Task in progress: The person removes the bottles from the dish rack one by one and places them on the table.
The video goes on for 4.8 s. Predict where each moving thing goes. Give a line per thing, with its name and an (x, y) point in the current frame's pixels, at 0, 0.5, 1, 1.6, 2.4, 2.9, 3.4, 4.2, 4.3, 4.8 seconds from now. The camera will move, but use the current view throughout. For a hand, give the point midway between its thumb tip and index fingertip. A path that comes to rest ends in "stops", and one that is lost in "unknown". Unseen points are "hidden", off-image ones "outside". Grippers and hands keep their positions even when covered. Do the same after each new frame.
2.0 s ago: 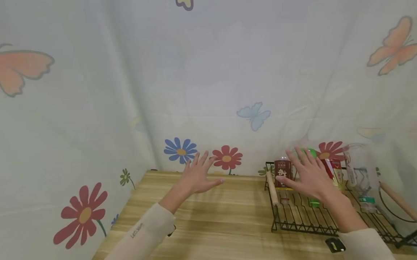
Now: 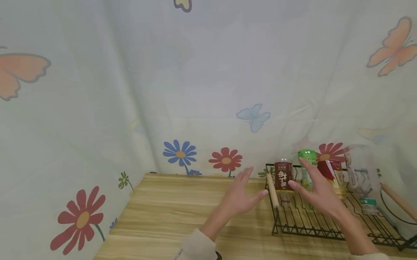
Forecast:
brown-labelled plastic bottle: (283, 178) (283, 178) (283, 178) (283, 178) (283, 178) (284, 179) (284, 179) (286, 174) (286, 174) (288, 166)
left hand: (255, 176) (266, 190) (268, 194) stops
right hand: (288, 168) (283, 162) (283, 163) (282, 174) (280, 177) (280, 177) (279, 178) (281, 175) (282, 174) (286, 167)

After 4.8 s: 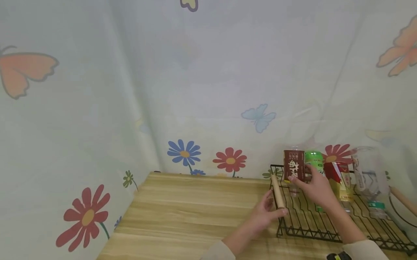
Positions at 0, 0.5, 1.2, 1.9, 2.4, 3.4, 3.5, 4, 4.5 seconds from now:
brown-labelled plastic bottle: (294, 168) (289, 160) (268, 163) (259, 178) (258, 178) (258, 182) (257, 182) (251, 180) (230, 174)
left hand: (273, 196) (252, 177) (244, 164) (251, 174) (249, 176) (249, 182) (249, 182) (242, 180) (223, 175)
right hand: (292, 168) (287, 161) (267, 166) (257, 178) (256, 177) (256, 182) (256, 182) (260, 177) (287, 164)

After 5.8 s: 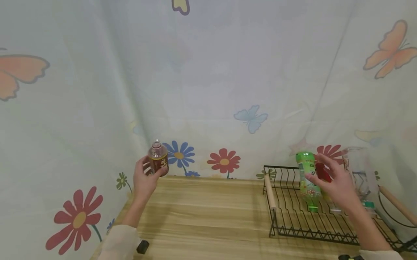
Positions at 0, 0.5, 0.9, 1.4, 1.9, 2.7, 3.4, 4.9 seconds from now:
brown-labelled plastic bottle: (158, 159) (155, 169) (156, 174) (156, 178) stops
green tea bottle: (309, 179) (309, 179) (309, 179) (309, 179) (309, 179) (303, 178) (305, 178) (299, 165)
left hand: (155, 160) (152, 170) (154, 175) (153, 179) (153, 180) (153, 180) (154, 180) (164, 154)
right hand: (305, 163) (304, 167) (302, 172) (301, 175) (300, 177) (298, 177) (299, 177) (294, 171)

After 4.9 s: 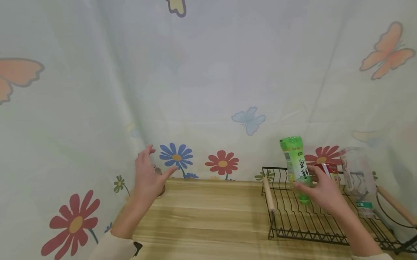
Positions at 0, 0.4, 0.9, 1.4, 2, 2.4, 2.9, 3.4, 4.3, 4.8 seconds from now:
green tea bottle: (297, 167) (279, 162) (257, 174) (250, 187) (252, 192) (251, 193) (252, 195) (251, 194) (249, 199) (236, 192)
left hand: (162, 156) (189, 160) (220, 170) (238, 184) (241, 189) (242, 191) (243, 194) (243, 193) (240, 197) (224, 189)
right hand: (292, 173) (277, 171) (260, 179) (253, 190) (254, 192) (253, 192) (251, 194) (249, 195) (244, 198) (252, 189)

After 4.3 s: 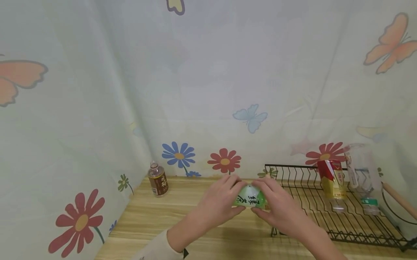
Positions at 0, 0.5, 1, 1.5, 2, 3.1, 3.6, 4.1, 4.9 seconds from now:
green tea bottle: (250, 196) (238, 190) (211, 174) (194, 163) (179, 162) (182, 175) stops
left hand: (241, 195) (226, 187) (201, 175) (187, 165) (177, 164) (179, 175) (178, 177) stops
right hand: (246, 196) (253, 187) (276, 180) (298, 174) (315, 171) (326, 177) stops

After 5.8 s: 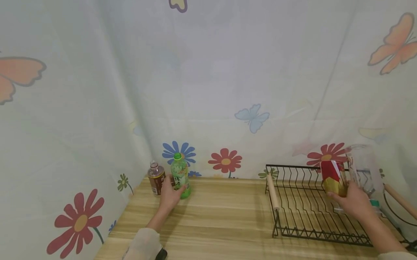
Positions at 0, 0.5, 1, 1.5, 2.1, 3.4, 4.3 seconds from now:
red and gold labelled bottle: (334, 181) (334, 181) (333, 180) (332, 174) (317, 170) (265, 174) (258, 186)
left hand: (178, 179) (178, 180) (178, 180) (177, 177) (174, 172) (230, 172) (248, 179)
right hand: (330, 186) (330, 187) (330, 185) (328, 177) (313, 173) (267, 179) (259, 187)

